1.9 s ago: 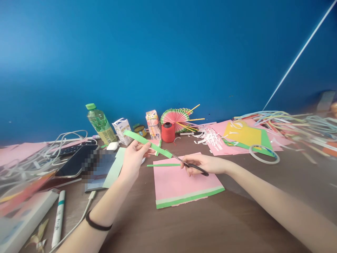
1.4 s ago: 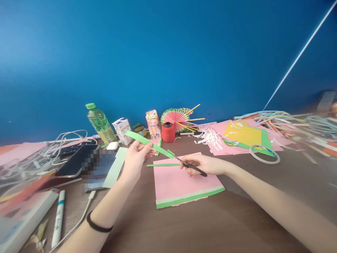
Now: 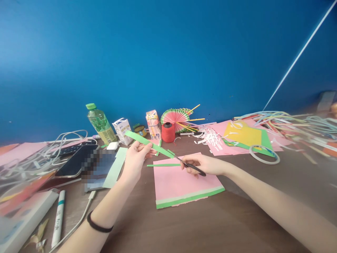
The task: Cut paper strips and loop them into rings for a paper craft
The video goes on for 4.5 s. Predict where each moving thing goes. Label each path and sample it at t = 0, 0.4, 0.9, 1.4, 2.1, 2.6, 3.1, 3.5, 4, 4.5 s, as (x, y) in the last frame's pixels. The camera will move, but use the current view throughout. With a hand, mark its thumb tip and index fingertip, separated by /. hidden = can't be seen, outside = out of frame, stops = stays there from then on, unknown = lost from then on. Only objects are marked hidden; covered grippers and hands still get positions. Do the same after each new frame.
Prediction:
black-handled scissors: (186, 164) (186, 164) (185, 164) (185, 164) (188, 155) (188, 153) (191, 158) (189, 160) (191, 158) (185, 165)
wide green paper strip: (151, 145) (151, 145) (151, 145) (151, 145) (148, 144) (154, 147) (149, 152) (145, 154) (152, 146) (153, 148)
left hand: (154, 143)/(147, 148) (153, 143)/(147, 147) (154, 143)/(148, 147) (154, 144)/(147, 148) (153, 144)/(148, 147) (158, 147)/(157, 150) (151, 151)/(152, 153) (145, 150)/(149, 150) (142, 154)/(150, 154) (167, 161)/(171, 164)
right hand: (185, 171)/(184, 171) (185, 170)/(186, 171) (186, 171)/(186, 171) (185, 171)/(185, 170) (185, 160)/(185, 162) (186, 158)/(182, 158) (199, 162)/(188, 157) (201, 162)/(188, 159) (202, 161)/(188, 158) (197, 165)/(182, 162)

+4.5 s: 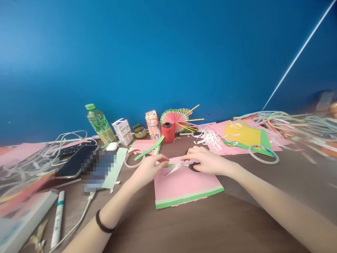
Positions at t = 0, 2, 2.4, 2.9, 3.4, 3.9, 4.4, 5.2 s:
black-handled scissors: (184, 165) (206, 147) stops
long narrow green paper strip: (172, 166) (177, 162) stops
thin tape roll with red core: (135, 159) (135, 159) (135, 159) (135, 159) (135, 159) (137, 157) (137, 153) (171, 159)
right hand: (196, 165)/(181, 162) (192, 161)/(198, 157) (186, 157)/(190, 158) (184, 157)/(190, 157) (184, 157)/(190, 158) (188, 150)/(190, 157) (190, 148)/(191, 155) (182, 159)/(172, 150)

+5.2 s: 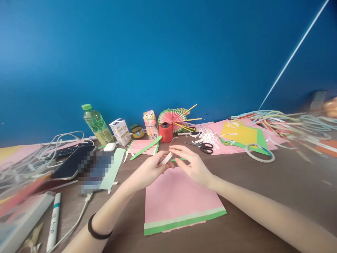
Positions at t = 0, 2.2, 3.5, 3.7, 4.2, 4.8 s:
black-handled scissors: (202, 147) hidden (194, 162) stops
thin tape roll with red core: (166, 160) (156, 153) (162, 160) stops
left hand: (169, 164)/(174, 156) (158, 153)/(158, 153) (165, 161)/(166, 159) stops

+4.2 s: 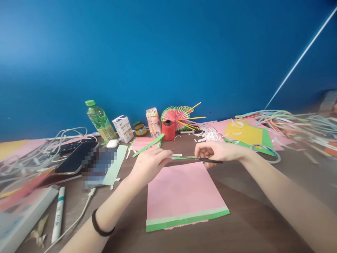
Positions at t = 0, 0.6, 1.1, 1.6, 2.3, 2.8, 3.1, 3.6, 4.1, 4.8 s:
black-handled scissors: (200, 160) (200, 160) (199, 159) (200, 161) (203, 158) (207, 146) (210, 148) stops
thin tape roll with red core: (167, 157) (167, 158) (167, 157) (167, 158) (165, 157) (162, 155) (166, 157) (174, 158) (172, 162) (172, 161)
left hand: (169, 159)/(170, 156) (168, 158)/(170, 155) (167, 159)/(168, 155) (167, 160)/(167, 157) (166, 158)/(166, 156) (162, 149)/(164, 147) (167, 153)/(168, 147) (176, 160)/(176, 153) (171, 159)/(177, 157) (173, 159)/(178, 157)
right hand: (204, 169)/(198, 160) (204, 169)/(198, 161) (204, 169)/(198, 160) (204, 171)/(198, 163) (201, 167)/(202, 158) (210, 152)/(208, 144) (200, 144)/(194, 142) (183, 155)/(182, 155) (182, 157)/(182, 160) (184, 157)/(182, 160)

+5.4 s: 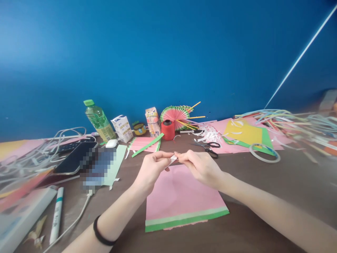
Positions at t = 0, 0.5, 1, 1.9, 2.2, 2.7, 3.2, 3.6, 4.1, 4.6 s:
small green paper piece: hidden hidden (155, 161) (156, 160) (156, 160) (161, 158) (173, 166) (174, 168) (175, 170) (176, 170)
thin tape roll with red core: (171, 162) (165, 156) (143, 163) (135, 165) stops
small white tape piece: hidden (179, 150) (176, 151) (176, 152) (176, 153) (176, 153) (176, 166) (176, 167) stops
left hand: (172, 160)/(176, 157) (164, 156)/(169, 153) (144, 163)/(147, 163) (153, 160)/(156, 162) (151, 159)/(155, 160) (157, 157)/(160, 154) (172, 167)/(175, 162) (173, 166)/(173, 164) (173, 168)/(175, 165) (173, 169)/(175, 166)
right hand: (182, 160)/(180, 164) (185, 150)/(186, 152) (183, 153)/(181, 152) (184, 153)/(181, 153) (184, 154)/(181, 154) (181, 155)/(181, 154) (179, 164)/(182, 164) stops

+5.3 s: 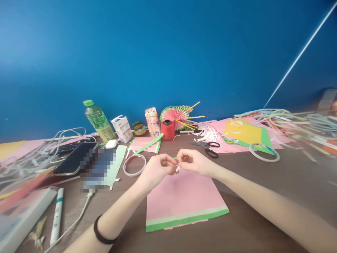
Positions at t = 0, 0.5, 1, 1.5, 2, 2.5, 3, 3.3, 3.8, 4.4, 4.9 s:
long narrow green paper strip: (175, 159) (175, 159) (175, 159) (175, 159) (175, 159) (175, 159) (178, 158) (178, 157) (179, 155) (180, 160) (181, 166)
small green paper piece: (176, 169) (176, 169) (176, 169) (176, 163) (175, 163) (173, 161) (162, 157) (163, 157) (160, 157) (169, 163) (177, 168)
small white tape piece: (177, 169) (178, 169) (177, 169) (176, 164) (176, 162) (175, 160) (164, 156) (165, 156) (162, 156) (170, 162) (178, 168)
left hand: (174, 169)/(176, 166) (174, 170)/(176, 165) (174, 166)/(177, 166) (174, 169)/(173, 162) (171, 166)/(171, 160) (172, 162)/(171, 169) (163, 157)/(162, 161) (163, 157)/(162, 162) (160, 157)/(159, 161) (168, 163)/(169, 166) (174, 168)/(175, 171)
right hand: (180, 165)/(182, 165) (180, 165)/(182, 165) (180, 165)/(182, 165) (178, 165)/(179, 162) (179, 164)/(177, 162) (180, 161)/(175, 157) (189, 157)/(186, 157) (187, 158)/(187, 156) (186, 156)/(183, 153) (189, 160)/(183, 161) (188, 167)/(182, 168)

